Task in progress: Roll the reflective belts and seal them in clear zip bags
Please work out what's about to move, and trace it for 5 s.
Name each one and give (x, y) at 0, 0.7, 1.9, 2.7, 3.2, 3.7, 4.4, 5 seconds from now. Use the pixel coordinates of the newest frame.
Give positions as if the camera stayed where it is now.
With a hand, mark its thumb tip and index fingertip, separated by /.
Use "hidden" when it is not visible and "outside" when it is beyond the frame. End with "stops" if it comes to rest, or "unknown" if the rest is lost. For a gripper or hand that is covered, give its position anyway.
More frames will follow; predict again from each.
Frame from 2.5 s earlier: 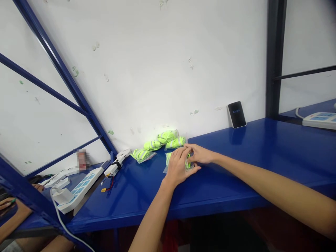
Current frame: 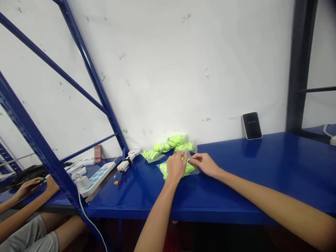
left hand: (186, 153)/(183, 157) (186, 152)/(188, 152) (188, 153)/(190, 154) (190, 154)/(191, 157) (187, 152)/(190, 155) (192, 157)/(192, 158) stops

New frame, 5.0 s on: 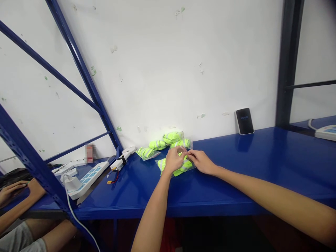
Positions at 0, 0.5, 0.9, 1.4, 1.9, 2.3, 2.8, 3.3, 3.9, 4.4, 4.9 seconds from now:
neon yellow reflective belt: (176, 165) (176, 165) (176, 166) (176, 166) (178, 165) (180, 164) (184, 163) (183, 149) (183, 156) (178, 156) (176, 154)
clear zip bag: (177, 165) (177, 165) (177, 166) (176, 166) (178, 165) (180, 165) (184, 163) (185, 150) (184, 156) (178, 158) (176, 156)
left hand: (186, 152)/(187, 153) (184, 152)/(185, 152) (184, 154)/(184, 148) (184, 154)/(184, 149) (185, 151)/(184, 145) (180, 144)/(183, 143) (175, 146)/(180, 141) (165, 146)/(171, 148) (177, 150)/(179, 146) (191, 156)/(189, 154) (182, 151)/(184, 150)
right hand: (187, 154)/(189, 160) (189, 158)/(190, 162) (190, 160)/(190, 162) (190, 162)/(190, 162) (188, 153)/(191, 159) (187, 152)/(188, 158) (192, 150)/(194, 157) (197, 145)/(194, 146) (197, 150)/(196, 153) (190, 153)/(193, 157) (190, 152)/(193, 155)

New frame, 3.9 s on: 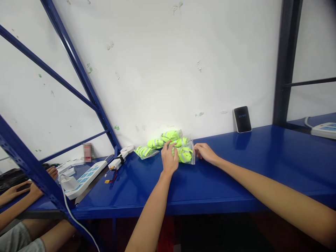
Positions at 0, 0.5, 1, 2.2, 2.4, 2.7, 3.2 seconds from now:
neon yellow reflective belt: (181, 155) (176, 154) (174, 153) (181, 161) (191, 166) (206, 154) (204, 140)
clear zip bag: (182, 155) (176, 157) (174, 155) (176, 162) (158, 170) (142, 172) (143, 173)
left hand: (175, 148)/(177, 144) (189, 155)/(187, 153) (180, 150)/(182, 149) (165, 152)/(167, 151) (146, 160)/(148, 159) (131, 169)/(128, 164) (140, 153)/(142, 152)
right hand: (195, 148)/(194, 152) (188, 151)/(191, 156) (188, 150)/(191, 154) (192, 166)/(187, 162) (208, 166)/(202, 161) (221, 150)/(216, 146) (203, 138)/(200, 135)

